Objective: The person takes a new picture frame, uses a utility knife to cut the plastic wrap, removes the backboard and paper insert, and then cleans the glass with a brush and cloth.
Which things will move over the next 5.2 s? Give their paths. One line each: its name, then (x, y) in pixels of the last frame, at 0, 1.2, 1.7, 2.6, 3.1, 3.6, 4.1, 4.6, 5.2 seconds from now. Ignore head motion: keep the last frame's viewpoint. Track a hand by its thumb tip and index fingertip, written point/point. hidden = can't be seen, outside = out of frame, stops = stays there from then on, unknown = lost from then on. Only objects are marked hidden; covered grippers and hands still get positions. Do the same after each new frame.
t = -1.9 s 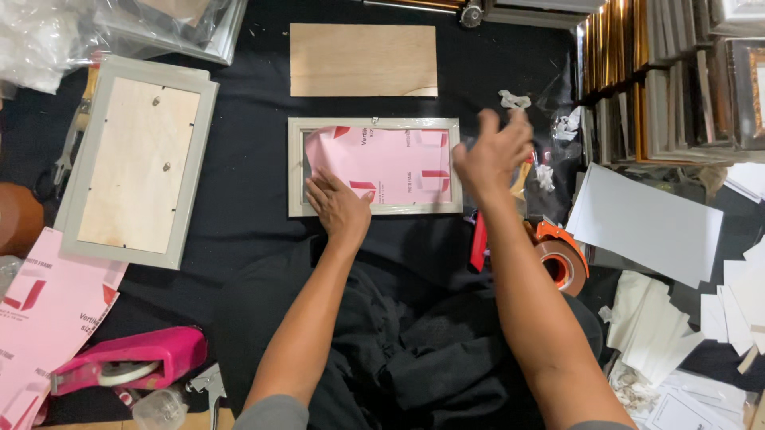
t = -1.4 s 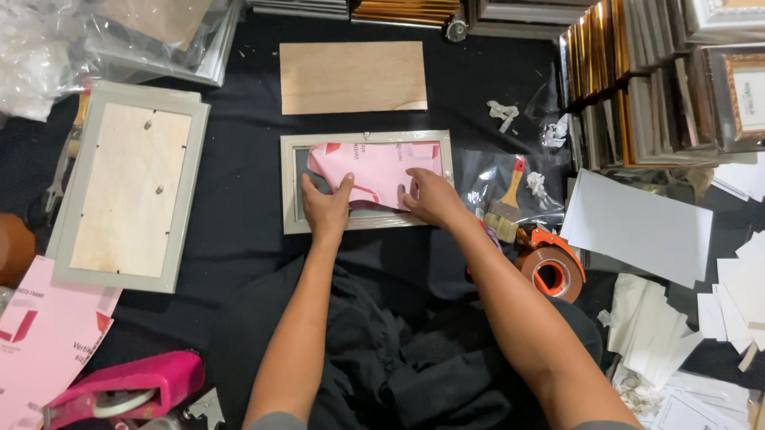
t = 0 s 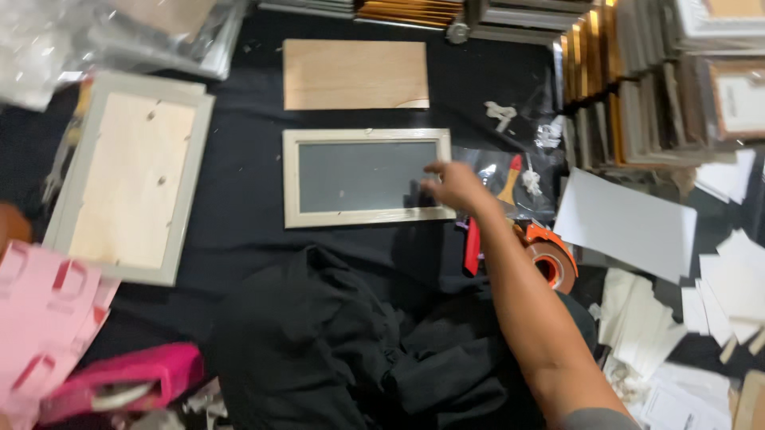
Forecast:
red-tipped wooden paintbrush: (507, 191) (512, 193) (590, 124) (406, 170) (451, 153) (416, 165) (335, 193) (314, 185) (390, 193)
crumpled white tissue wad: (532, 182) hidden (554, 138) stops
left hand: (171, 188)/(131, 174) (321, 181)/(281, 167) (181, 179)/(188, 187) (303, 176)/(284, 174) (300, 178)/(285, 177) (280, 166)/(262, 154) (294, 190)/(294, 185) (280, 189)/(286, 182) (292, 187)/(294, 180)
right hand: (427, 182)/(425, 171) (509, 163)/(537, 169) (615, 117)/(623, 117) (416, 172)/(410, 165) (455, 148)/(458, 149) (420, 162)/(423, 166) (352, 188)/(347, 181) (331, 184)/(322, 181) (405, 188)/(405, 186)

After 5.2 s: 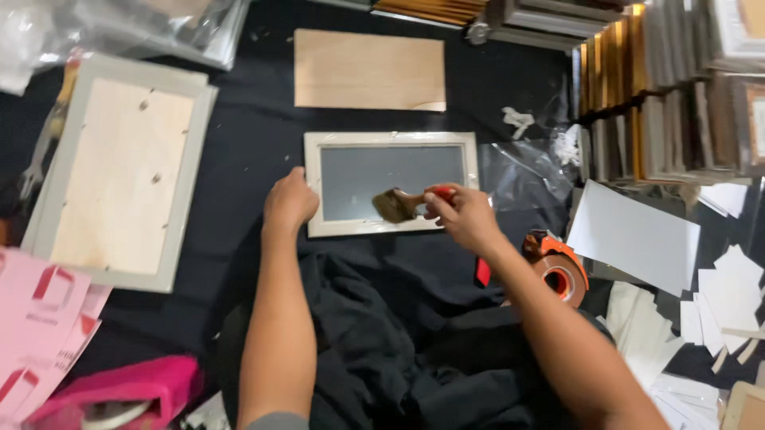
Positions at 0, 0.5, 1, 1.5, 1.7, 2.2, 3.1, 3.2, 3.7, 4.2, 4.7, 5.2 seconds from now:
red-tipped wooden paintbrush: (409, 202) (484, 151) (448, 156) (458, 158) (461, 168) (477, 175) (402, 199) (400, 183) (366, 203) (373, 192) (348, 151) (442, 195)
right hand: (425, 197)/(423, 194) (481, 149)/(483, 147) (462, 155)/(458, 149) (480, 157)/(475, 150) (477, 156)/(476, 163) (479, 171)/(485, 173) (415, 198)/(408, 194) (414, 186)/(407, 177) (382, 220)/(369, 206) (381, 200)/(378, 196) (360, 160)/(357, 152) (445, 195)/(449, 193)

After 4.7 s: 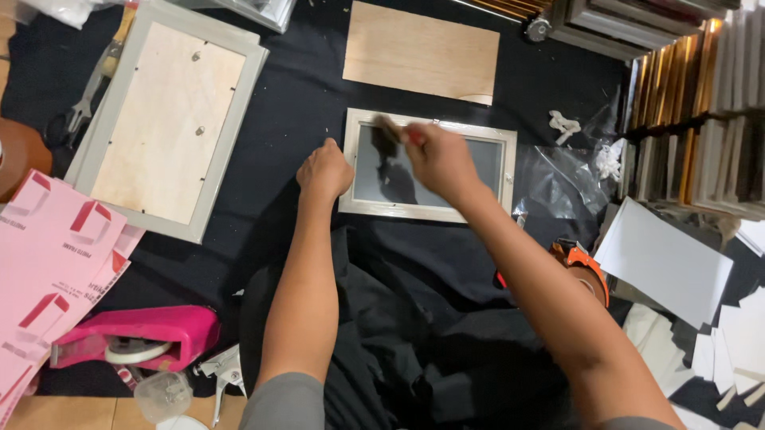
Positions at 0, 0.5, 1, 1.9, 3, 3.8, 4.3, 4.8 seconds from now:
red-tipped wooden paintbrush: (396, 130) (479, 188) (423, 189) (434, 260) (443, 264) stops
small white cleaning cloth: (564, 127) (564, 127) (564, 127) (564, 127) (595, 113) (455, 185) (470, 182) (491, 184)
left hand: (335, 164)/(332, 154) (339, 166)/(335, 153) (336, 167)/(333, 154) (342, 165)/(335, 151) (350, 126)/(313, 95) (454, 168)/(456, 166) (467, 181)/(466, 183) (342, 161)/(320, 147)
right hand: (407, 142)/(404, 133) (483, 190)/(487, 188) (431, 190)/(430, 187) (452, 239)/(453, 238) (590, 116)/(589, 124) (461, 193)/(460, 185) (467, 191)/(483, 173) (489, 190)/(491, 188)

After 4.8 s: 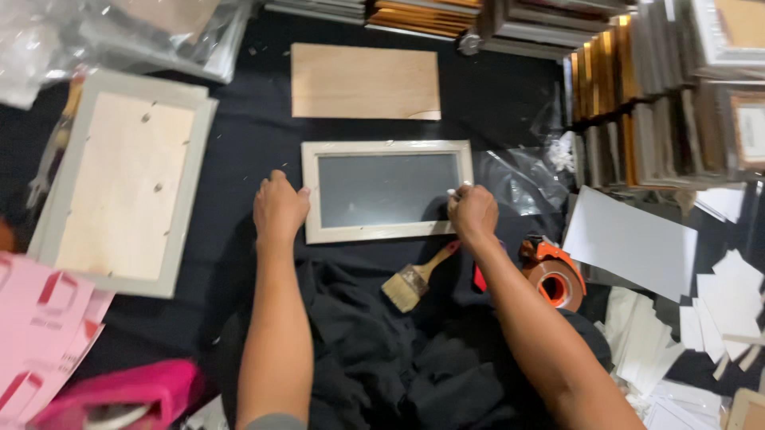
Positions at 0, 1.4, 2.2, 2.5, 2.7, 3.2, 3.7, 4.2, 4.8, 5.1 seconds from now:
small white cleaning cloth: (454, 192) (382, 200) (446, 199) (448, 203) (449, 204) (453, 207) (430, 199) (450, 167) (446, 176) (448, 179)
left hand: (305, 191)/(282, 180) (316, 200)/(296, 189) (316, 202)/(298, 189) (323, 215)/(301, 194) (329, 232)/(305, 198) (320, 217)/(300, 205) (329, 259)/(303, 180) (323, 259)/(301, 180) (407, 282)/(389, 236) (476, 324)/(477, 321)
right hand: (452, 198)/(455, 196) (388, 210)/(388, 212) (447, 202)/(448, 204) (441, 210)/(446, 204) (434, 214)/(447, 201) (437, 227)/(452, 205) (429, 216)/(428, 210) (435, 185)/(449, 170) (431, 201)/(445, 170) (431, 209)/(446, 176)

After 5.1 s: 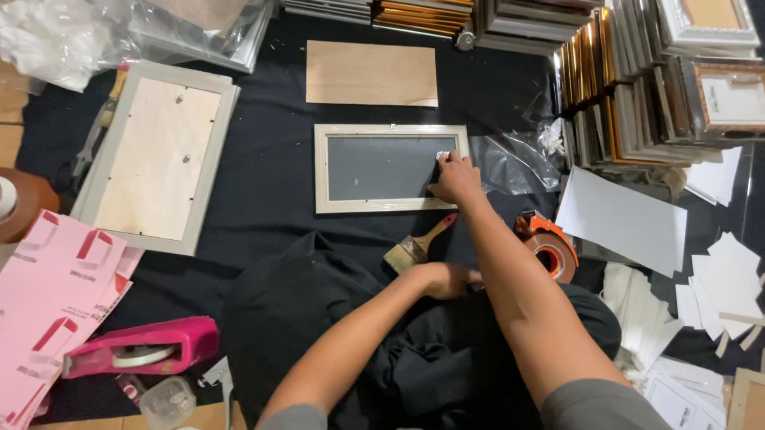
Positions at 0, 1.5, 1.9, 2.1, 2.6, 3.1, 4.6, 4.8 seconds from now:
small white cleaning cloth: (443, 156) (445, 159) (446, 157) (445, 157) (433, 181) (430, 159) (410, 157) (455, 141)
left hand: (472, 292)/(474, 293) (483, 318)/(479, 312) (467, 309)/(452, 309) (466, 319)/(467, 314) (482, 292)/(480, 290) (374, 173)/(365, 168) (340, 165)/(319, 162) (330, 167)/(317, 165)
right hand: (429, 188)/(443, 158) (439, 187)/(447, 160) (439, 188)/(447, 159) (442, 183)/(448, 158) (444, 204)/(436, 195) (432, 189)/(427, 166) (404, 187)/(408, 169) (434, 161)/(457, 144)

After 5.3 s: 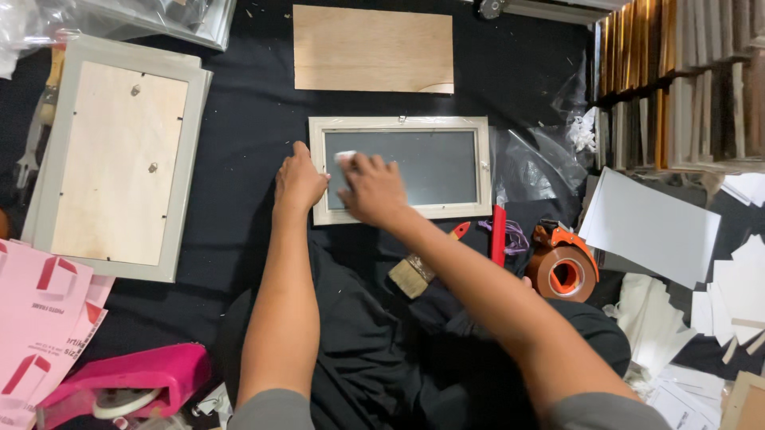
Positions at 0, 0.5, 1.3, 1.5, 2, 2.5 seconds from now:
small white cleaning cloth: (345, 158) (453, 172) (397, 180) (469, 145) (475, 142) (473, 137)
right hand: (342, 194)/(345, 169) (439, 207)/(449, 176) (398, 226)/(393, 185) (449, 182)/(468, 149) (450, 174)/(475, 144) (442, 171)/(470, 142)

